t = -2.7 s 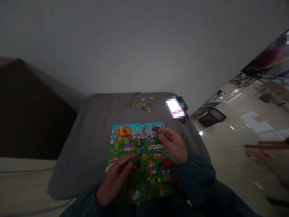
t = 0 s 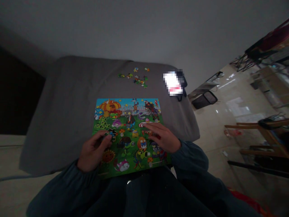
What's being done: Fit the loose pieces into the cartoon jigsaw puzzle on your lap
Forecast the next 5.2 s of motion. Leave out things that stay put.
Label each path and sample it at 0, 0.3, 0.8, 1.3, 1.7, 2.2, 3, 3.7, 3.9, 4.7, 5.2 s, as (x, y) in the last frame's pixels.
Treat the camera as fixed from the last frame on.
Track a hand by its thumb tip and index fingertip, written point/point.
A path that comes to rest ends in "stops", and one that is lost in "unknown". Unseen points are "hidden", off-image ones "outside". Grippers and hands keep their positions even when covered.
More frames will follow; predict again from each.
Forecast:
blue patterned jigsaw piece: (110, 134) (111, 133) (111, 133) (111, 133) (112, 133) (136, 146) (151, 129) (129, 123) stops
dark green and black jigsaw piece: (113, 133) (114, 131) (114, 131) (114, 131) (115, 132) (131, 146) (114, 134) (112, 134) (113, 134) (118, 134) (146, 135)
left hand: (111, 135)/(110, 134) (111, 135)/(109, 134) (113, 134)/(109, 134) (113, 135)/(109, 134) (113, 135)/(110, 135) (136, 148)/(131, 154) (111, 138)/(109, 141) (110, 138)/(109, 141) (110, 138)/(108, 141) (115, 139)/(113, 143) (115, 139)/(118, 135)
right hand: (148, 136)/(141, 125) (149, 140)/(145, 131) (153, 135)/(146, 133) (154, 137)/(147, 134) (154, 142)/(148, 136) (140, 150)/(137, 141) (152, 132)/(149, 128) (135, 123)/(125, 123) (133, 127)/(124, 122) (134, 141)/(130, 129) (149, 138)/(147, 134)

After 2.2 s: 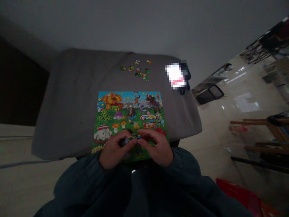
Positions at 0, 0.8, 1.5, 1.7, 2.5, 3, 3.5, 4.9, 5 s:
blue patterned jigsaw piece: (137, 137) (152, 122) (131, 116) (130, 115) (132, 117) (132, 117) (132, 117) hidden hidden
dark green and black jigsaw piece: (132, 137) (116, 126) (115, 126) (115, 126) (120, 126) (147, 127) (154, 110) (150, 107) (143, 102)
left hand: (137, 139)/(132, 145) (113, 129)/(111, 133) (112, 129)/(111, 132) (112, 129)/(110, 133) (117, 130)/(115, 134) (116, 130)/(120, 127) (115, 128)/(118, 125) (105, 124)/(108, 120) (106, 124)/(110, 121)
right hand: (140, 141)/(138, 133) (153, 124)/(151, 120) (137, 116)/(127, 116) (134, 120)/(126, 114) (136, 133)/(132, 122) (150, 130)/(148, 127) (157, 112)/(155, 109) (154, 112)/(147, 107) (145, 105)/(139, 101)

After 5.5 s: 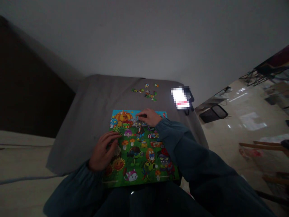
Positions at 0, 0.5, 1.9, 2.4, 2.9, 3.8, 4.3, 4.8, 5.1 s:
orange jigsaw piece: (156, 85) (156, 85) (154, 85) (152, 84) (165, 124) hidden hidden hidden (143, 143)
white and blue jigsaw piece: (147, 86) (147, 86) (147, 86) (148, 88) (163, 127) hidden hidden hidden (141, 140)
right hand: (138, 118)/(135, 117) (139, 118)/(139, 117) (152, 83)/(153, 81) (147, 87)/(148, 85) (162, 129)/(161, 128) (154, 135)/(151, 137) (163, 145)/(154, 141) (157, 141)/(153, 138) (145, 142)/(139, 135)

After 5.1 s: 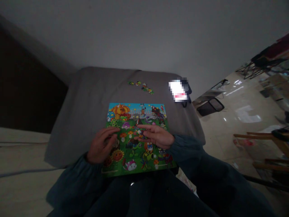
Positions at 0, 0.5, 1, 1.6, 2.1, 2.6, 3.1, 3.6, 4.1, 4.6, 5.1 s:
orange jigsaw piece: (140, 134) (128, 141) (124, 135) hidden hidden hidden hidden hidden hidden hidden hidden
white and blue jigsaw piece: (139, 132) (133, 141) hidden hidden hidden (161, 142) (151, 148) (149, 147) (149, 147) hidden hidden
green and yellow jigsaw piece: (152, 92) (152, 92) (152, 92) (152, 92) (152, 92) (152, 92) (152, 92) (152, 92) (152, 92) (150, 91) (149, 98)
green and yellow jigsaw piece: (149, 90) (149, 90) (149, 90) (149, 90) (149, 90) (149, 90) (149, 90) (149, 90) (149, 90) (149, 90) (151, 98)
left hand: (116, 136)/(119, 131) (124, 145)/(125, 144) (119, 141)/(121, 141) (125, 143)/(130, 137) (125, 143)/(132, 138) (124, 140)/(128, 135) (123, 139)/(127, 135) (123, 140)/(127, 136) (122, 140)/(126, 135) (119, 137)/(123, 133) (119, 138)/(123, 133)
right hand: (142, 134)/(137, 127) (131, 140)/(129, 134) (132, 133)/(126, 130) (136, 137)/(129, 127) (155, 130)/(148, 129) (165, 145)/(162, 139) (167, 161)/(152, 148) (165, 169)/(159, 155) (168, 173)/(162, 156) (149, 89)/(150, 88) (150, 102)/(150, 100)

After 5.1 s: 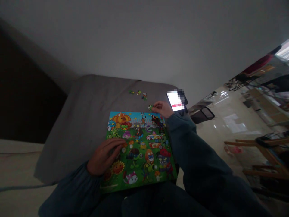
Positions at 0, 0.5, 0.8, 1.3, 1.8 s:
green and yellow jigsaw piece: (150, 107) (136, 144) (163, 134) (128, 156) (156, 146)
green and yellow jigsaw piece: (153, 107) (125, 150) (121, 144) hidden hidden
left hand: (121, 148)/(125, 143) (124, 153)/(126, 149) (122, 147)/(123, 140) (113, 140)/(112, 131) (112, 139)/(111, 131)
right hand: (151, 111)/(152, 110) (140, 146)/(138, 145) (164, 138)/(161, 132) (131, 155)/(130, 153) (158, 151)/(156, 148)

